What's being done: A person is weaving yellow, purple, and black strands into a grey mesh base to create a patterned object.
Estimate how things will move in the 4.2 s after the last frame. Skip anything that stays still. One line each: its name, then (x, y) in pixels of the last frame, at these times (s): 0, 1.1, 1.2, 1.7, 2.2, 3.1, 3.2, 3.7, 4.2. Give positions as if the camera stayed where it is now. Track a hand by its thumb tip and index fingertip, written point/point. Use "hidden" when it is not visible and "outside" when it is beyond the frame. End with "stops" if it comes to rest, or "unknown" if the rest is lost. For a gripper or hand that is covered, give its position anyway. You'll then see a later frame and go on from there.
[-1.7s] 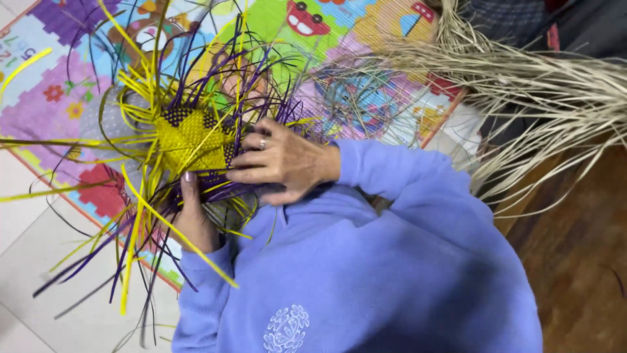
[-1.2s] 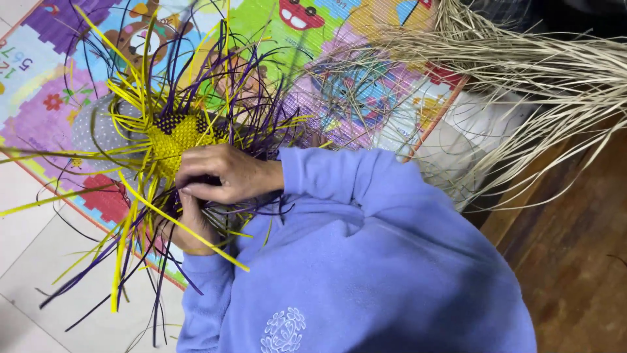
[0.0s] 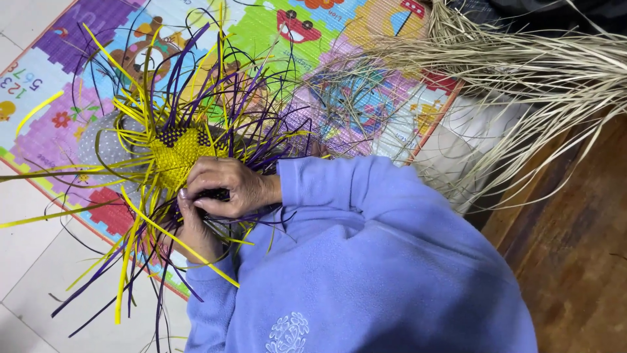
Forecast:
yellow and purple woven piece: (182, 157) (183, 159) (181, 159) (189, 163) (181, 161) (169, 173) (171, 176) (178, 175) (170, 174)
left hand: (183, 187)/(187, 191) (182, 185)/(182, 187) (189, 186)/(185, 192) (174, 202)/(186, 197) (188, 190)/(194, 200) (155, 196)/(163, 206) (174, 199)/(164, 197) (186, 213)/(185, 205) (180, 225)/(166, 212)
right hand: (195, 201)/(189, 199) (195, 205)/(191, 203) (195, 205)/(189, 202) (203, 223)/(188, 202) (182, 213)/(170, 210) (175, 188)/(173, 186) (178, 172)/(179, 172) (176, 290)/(164, 290) (175, 215)/(160, 211)

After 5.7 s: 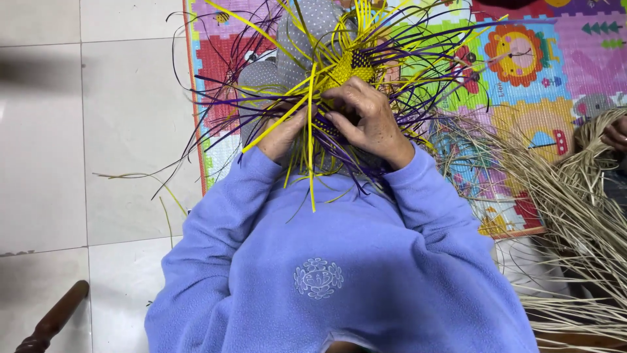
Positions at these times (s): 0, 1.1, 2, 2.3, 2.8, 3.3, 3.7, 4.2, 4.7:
yellow and purple woven piece: (348, 82) (349, 80) (351, 71) (355, 69) (356, 69) (351, 78) stops
left hand: (320, 109)/(309, 114) (320, 111)/(312, 121) (322, 118)/(310, 131) (325, 115)/(310, 115) (315, 120)/(314, 114) (330, 110)/(319, 109) (327, 101)/(311, 108) (325, 114)/(315, 113) (325, 114)/(319, 113)
right hand: (327, 114)/(324, 94) (327, 115)/(326, 101) (317, 107)/(320, 101) (316, 99)/(315, 100) (313, 100)/(313, 98) (329, 118)/(328, 120) (333, 120)/(337, 125) (336, 124)/(342, 130) (340, 126)/(347, 134)

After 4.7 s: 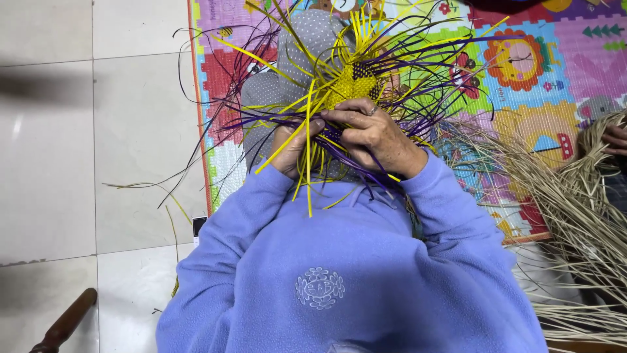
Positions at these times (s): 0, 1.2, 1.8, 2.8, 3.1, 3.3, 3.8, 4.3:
yellow and purple woven piece: (351, 91) (343, 97) (344, 104) (406, 117) (401, 111) (398, 103) (379, 106) (378, 102)
left hand: (324, 124)/(319, 123) (327, 112)/(306, 135) (313, 136)/(308, 129) (391, 126)/(349, 135) (370, 128)/(339, 130) (368, 122)/(343, 122) (351, 125)/(350, 117) (348, 126)/(346, 120)
right hand: (340, 138)/(346, 144) (333, 140)/(331, 136) (330, 142)/(335, 132) (380, 149)/(389, 149) (380, 149)/(381, 145) (371, 141)/(367, 140) (357, 102)/(356, 96) (354, 115)/(353, 108)

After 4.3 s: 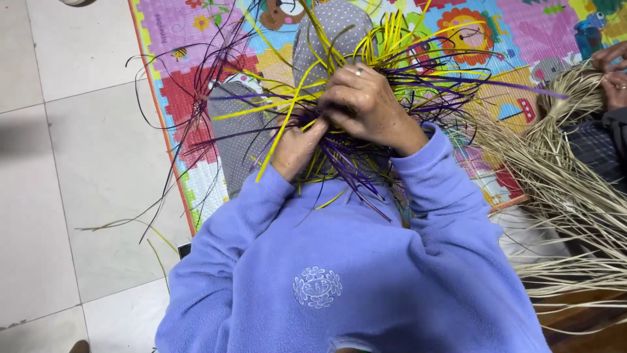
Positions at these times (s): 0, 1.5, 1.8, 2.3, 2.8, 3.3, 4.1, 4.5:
yellow and purple woven piece: (348, 94) (362, 96) (361, 95) (356, 89) (353, 87) (356, 93) (352, 107) (351, 103)
left hand: (324, 122)/(321, 116) (328, 116)/(327, 116) (337, 118)/(329, 115) (328, 125)/(325, 108) (323, 118)/(319, 111) (329, 117)/(316, 115) (337, 114)/(326, 104) (326, 117)/(321, 110)
right hand: (328, 110)/(325, 103) (348, 153)/(358, 150) (344, 133)/(362, 132) (339, 114)/(342, 98) (337, 122)/(348, 106) (346, 122)/(344, 115) (477, 227)/(473, 231) (345, 159)/(350, 146)

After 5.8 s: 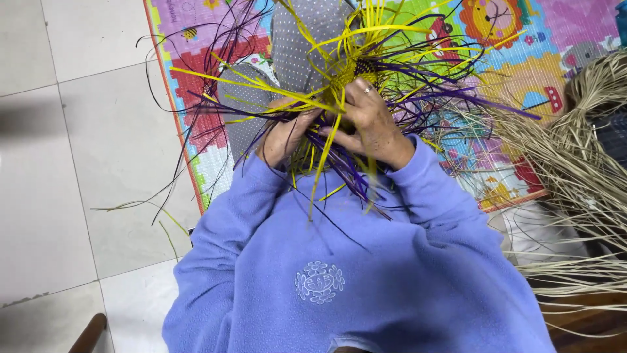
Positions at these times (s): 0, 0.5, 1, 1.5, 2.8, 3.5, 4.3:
left hand: (329, 105)/(322, 101) (305, 125)/(309, 114) (311, 118)/(308, 107) (308, 119)/(309, 118) (307, 120)/(301, 124) (311, 128)/(311, 123) (307, 125)/(305, 123)
right hand: (319, 128)/(334, 115) (317, 132)/(332, 111) (317, 117)/(328, 103) (318, 128)/(331, 113) (330, 120)/(335, 121) (311, 112)/(312, 110) (315, 119)/(314, 117)

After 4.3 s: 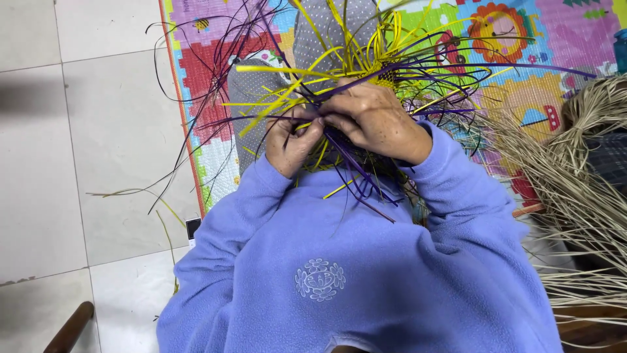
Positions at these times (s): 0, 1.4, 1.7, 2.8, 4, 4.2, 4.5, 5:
yellow and purple woven piece: (370, 82) (370, 88) (379, 93) (356, 88) (360, 84) (359, 83) (356, 88) (363, 81)
left hand: (319, 124)/(317, 122) (318, 127)/(316, 119) (323, 121)/(318, 128) (314, 125)/(310, 119) (314, 128)/(310, 122) (312, 126)/(310, 121) (309, 121)/(307, 119) (310, 119)/(306, 113)
right hand: (330, 118)/(329, 116) (346, 133)/(338, 131) (352, 131)/(354, 132) (334, 133)/(342, 138) (337, 129)/(338, 134) (327, 128)/(332, 125) (329, 137)/(333, 133) (320, 114)/(311, 108)

